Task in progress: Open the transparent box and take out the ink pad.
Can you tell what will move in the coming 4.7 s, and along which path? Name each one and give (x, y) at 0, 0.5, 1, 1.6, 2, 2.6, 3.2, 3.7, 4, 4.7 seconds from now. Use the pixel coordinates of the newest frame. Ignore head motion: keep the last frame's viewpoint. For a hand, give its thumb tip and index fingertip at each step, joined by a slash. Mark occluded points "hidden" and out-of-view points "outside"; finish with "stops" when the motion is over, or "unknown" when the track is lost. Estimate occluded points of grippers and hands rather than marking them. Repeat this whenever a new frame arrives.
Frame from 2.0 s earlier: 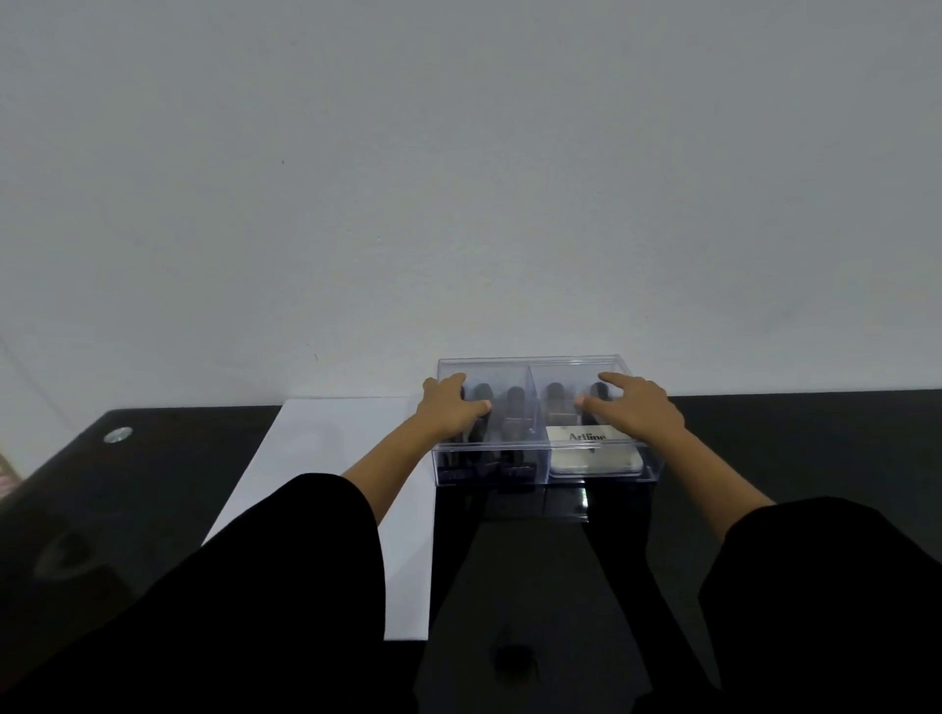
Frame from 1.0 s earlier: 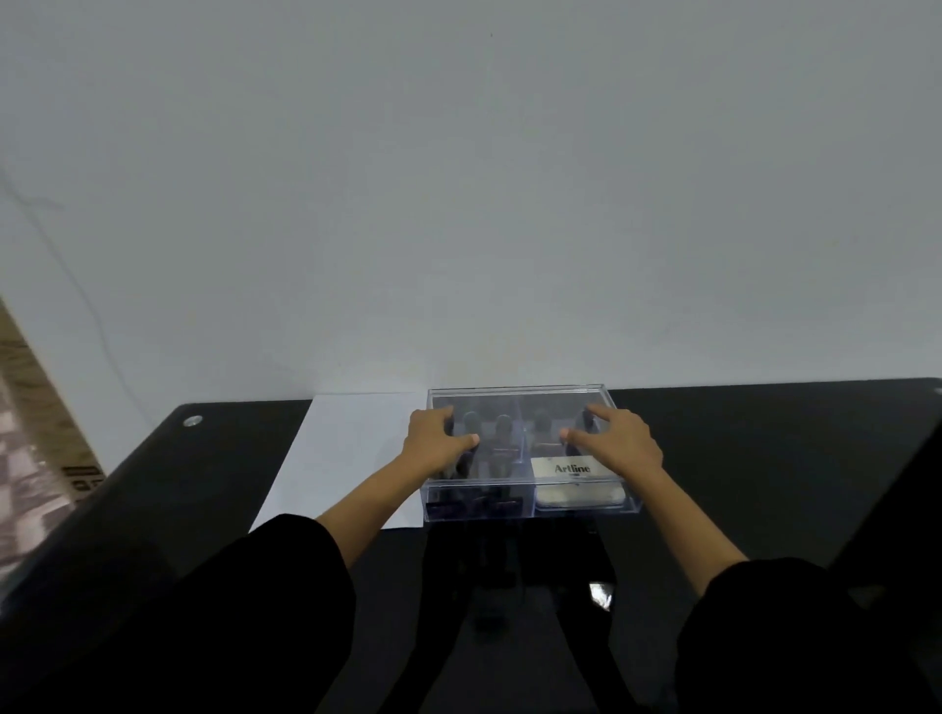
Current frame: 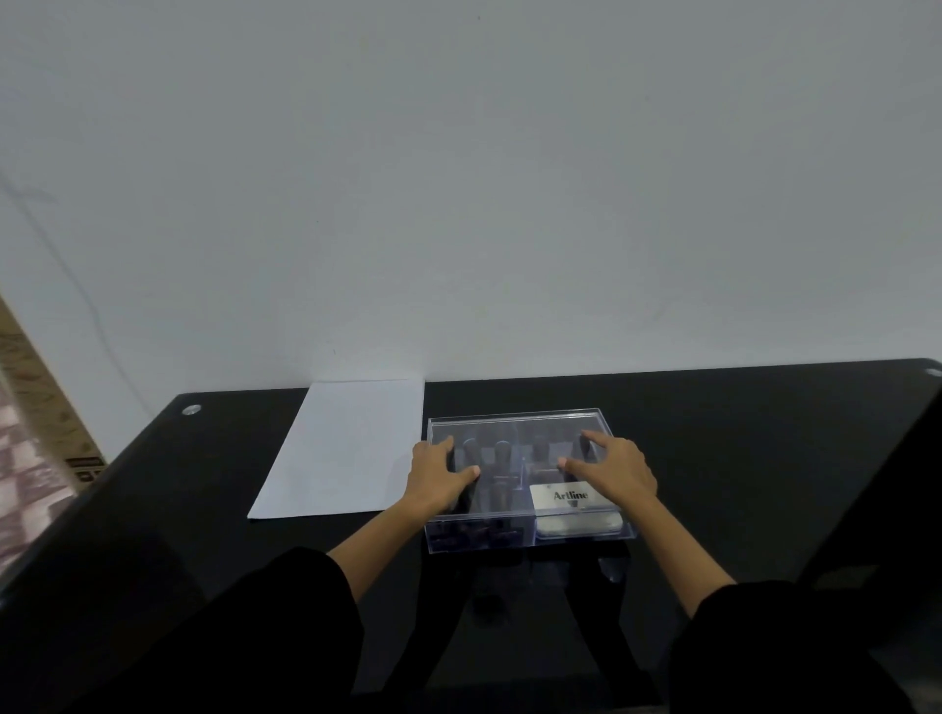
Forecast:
transparent box lid: (523, 462) (521, 472) (521, 443) (507, 385) (501, 387) (508, 411) (511, 418) (520, 419) stops
left hand: (480, 465)/(450, 437) (473, 472)/(452, 449) (467, 439)/(447, 415) (448, 375)/(436, 372) (451, 375)/(443, 373) (464, 395)/(440, 389) (477, 406)/(454, 398) (369, 352)/(383, 344) (283, 432)/(251, 422) (296, 425)/(277, 418)
right hand: (558, 458)/(583, 430) (550, 469)/(578, 440) (558, 440)/(586, 415) (557, 369)/(573, 348) (550, 369)/(560, 356) (542, 395)/(552, 381) (545, 401)/(561, 386) (477, 372)/(481, 351) (393, 401)/(397, 381) (396, 416)/(414, 411)

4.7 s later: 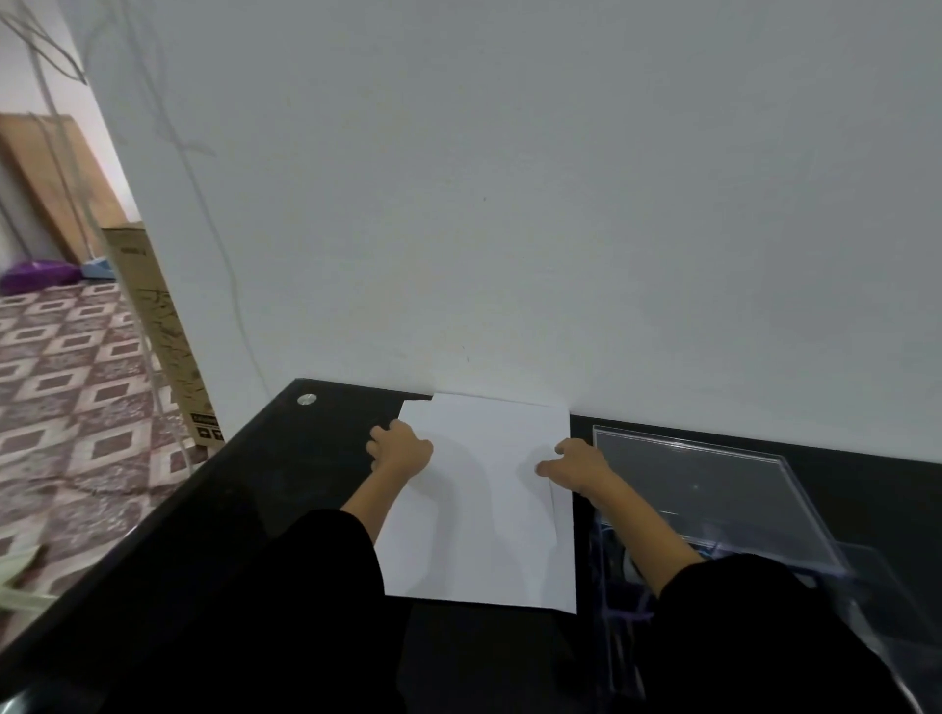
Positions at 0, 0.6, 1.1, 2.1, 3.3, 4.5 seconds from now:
stack of white paper: (480, 498) (494, 501) (500, 516) (493, 378) (483, 474) (446, 710)
left hand: (418, 444)/(396, 430) (430, 447)/(404, 437) (434, 452)/(414, 445) (428, 331)/(419, 307) (387, 440)/(360, 395) (368, 642)/(345, 594)
right hand: (544, 462)/(563, 456) (542, 456)/(558, 459) (556, 464)/(564, 452) (557, 353)/(573, 326) (618, 516)/(608, 459) outside/(570, 691)

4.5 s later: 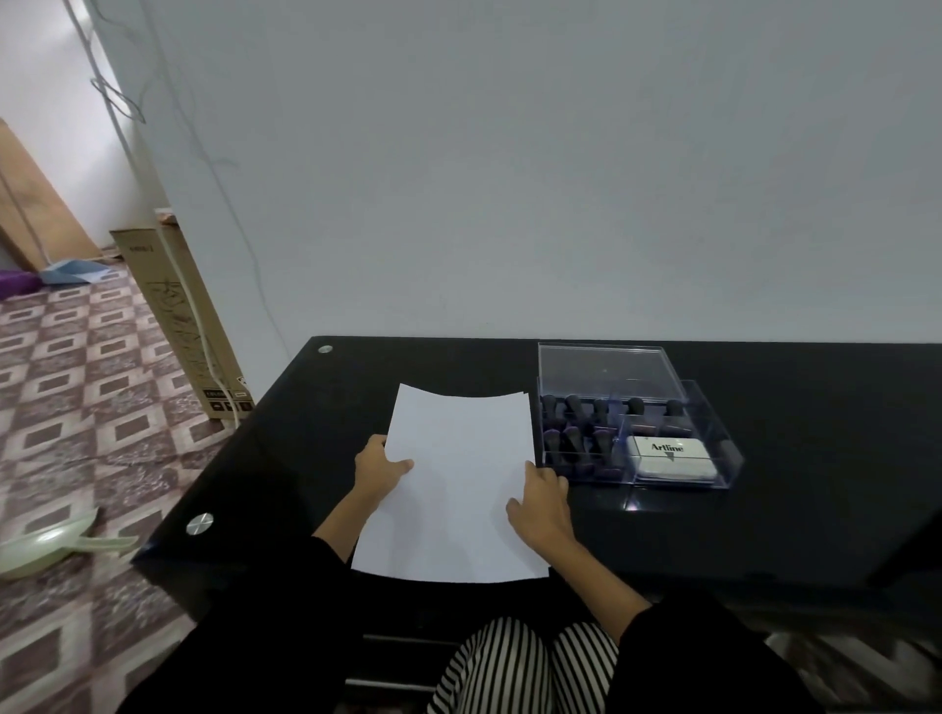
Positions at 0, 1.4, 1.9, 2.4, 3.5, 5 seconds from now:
Artline ink pad: (671, 458) (671, 458) (671, 458) (671, 458) (666, 464) (679, 405)
left hand: (407, 463)/(387, 446) (441, 430)/(435, 411) (591, 377)/(604, 373) (664, 435)/(649, 412) (658, 449)/(636, 433) (664, 457)/(655, 374)
right hand: (517, 494)/(525, 466) (547, 471)/(532, 457) (659, 413)/(635, 417) (687, 428)/(681, 436) (667, 443)/(672, 433) (720, 394)/(713, 377)

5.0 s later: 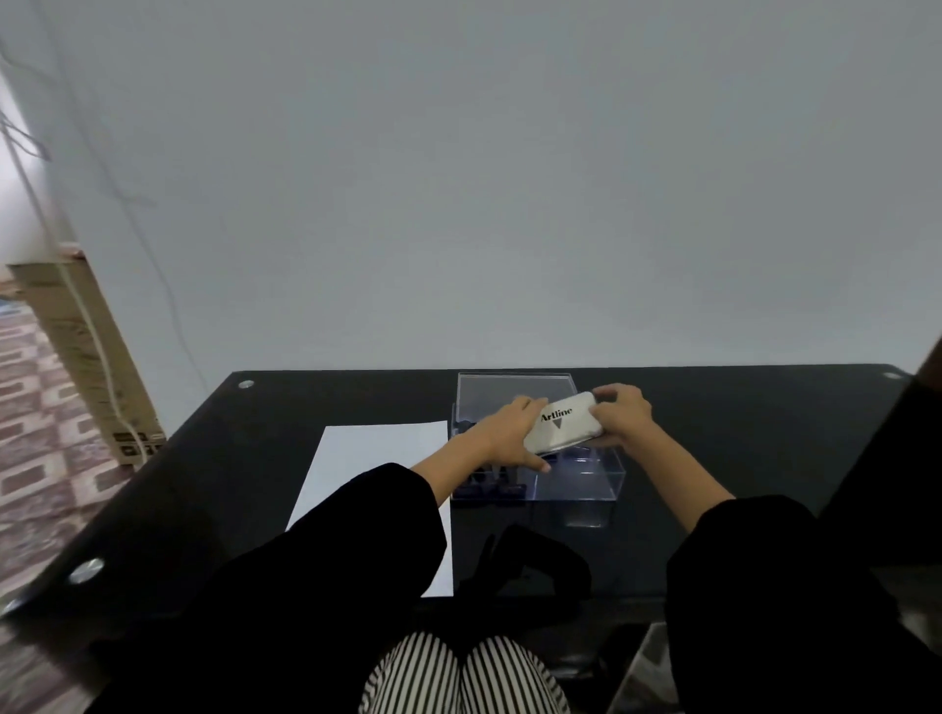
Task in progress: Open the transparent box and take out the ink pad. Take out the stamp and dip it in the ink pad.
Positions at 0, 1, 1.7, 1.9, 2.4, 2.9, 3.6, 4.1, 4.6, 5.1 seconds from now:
Artline ink pad: (562, 423) (558, 552) (555, 552) (553, 555) (544, 552) (543, 544) (542, 554) stops
left hand: (549, 470)/(544, 397) (533, 585)/(542, 519) (535, 574)/(538, 526) (535, 572)/(540, 526) (519, 509)/(506, 524) (503, 492)/(502, 509) (495, 512)/(489, 511) (496, 470)/(503, 453) (485, 473)/(495, 462) (484, 470)/(497, 467)
right hand: (597, 412)/(593, 398) (586, 543)/(581, 526) (567, 580)/(579, 528) (568, 576)/(576, 529) (576, 510)/(574, 518) (574, 497)/(576, 501) (580, 527)/(578, 520) (598, 493)/(590, 479) (565, 488)/(576, 446) (567, 487)/(574, 445)

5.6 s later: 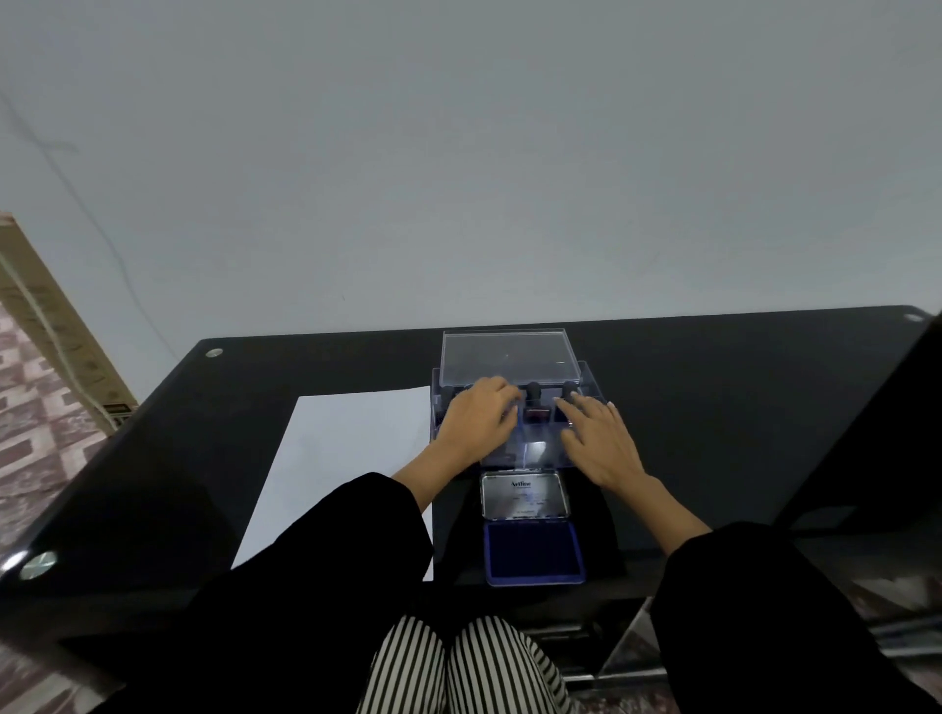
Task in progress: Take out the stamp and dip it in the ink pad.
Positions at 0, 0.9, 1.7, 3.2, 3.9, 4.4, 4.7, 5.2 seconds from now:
black-handled rubber stamp: (571, 396) (571, 397) (560, 385) (534, 509) (534, 521) (527, 530) stops
left hand: (514, 403)/(518, 393) (539, 384)/(533, 356) (528, 382)/(522, 354) (507, 599)/(488, 496) (521, 583)/(496, 490) (522, 581)/(496, 490) (523, 582)/(498, 489) (523, 581)/(499, 497)
right hand: (564, 423)/(557, 392) (569, 375)/(569, 379) (562, 380)/(556, 367) (518, 525)/(522, 497) (524, 532)/(524, 509) (526, 525)/(524, 501) (528, 538)/(519, 504) (529, 530)/(523, 515)

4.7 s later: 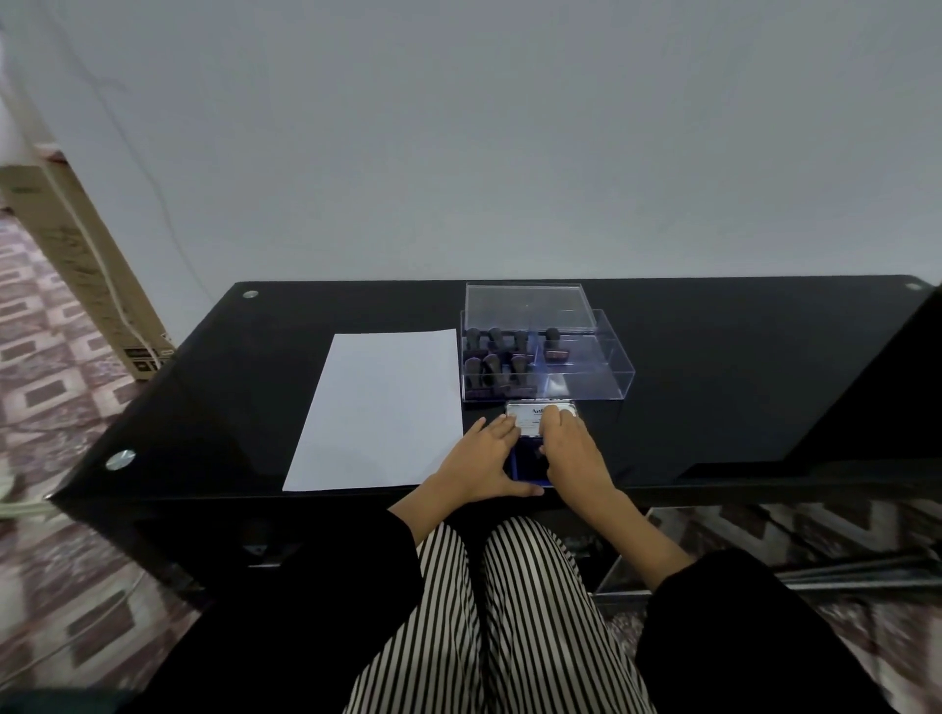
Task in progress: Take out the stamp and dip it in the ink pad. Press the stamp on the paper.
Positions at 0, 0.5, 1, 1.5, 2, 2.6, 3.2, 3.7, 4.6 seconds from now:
black-handled rubber stamp: (545, 450) (546, 453) (543, 451) (542, 450) (543, 450) (545, 450) (506, 299) (450, 302) (445, 318)
left hand: (544, 487)/(522, 414) (544, 487)/(522, 421) (546, 489)/(523, 422) (550, 493)/(522, 435) (551, 492)/(518, 438) (553, 495)/(521, 443) (430, 304)/(437, 298) (442, 348)/(430, 330) (457, 345)/(431, 328)
right hand: (549, 452)/(542, 424) (552, 443)/(546, 432) (555, 439)/(548, 425) (551, 436)/(544, 421) (552, 438)/(544, 425) (553, 446)/(545, 439) (494, 301)/(497, 287) (446, 300)/(445, 297) (439, 316)/(441, 313)

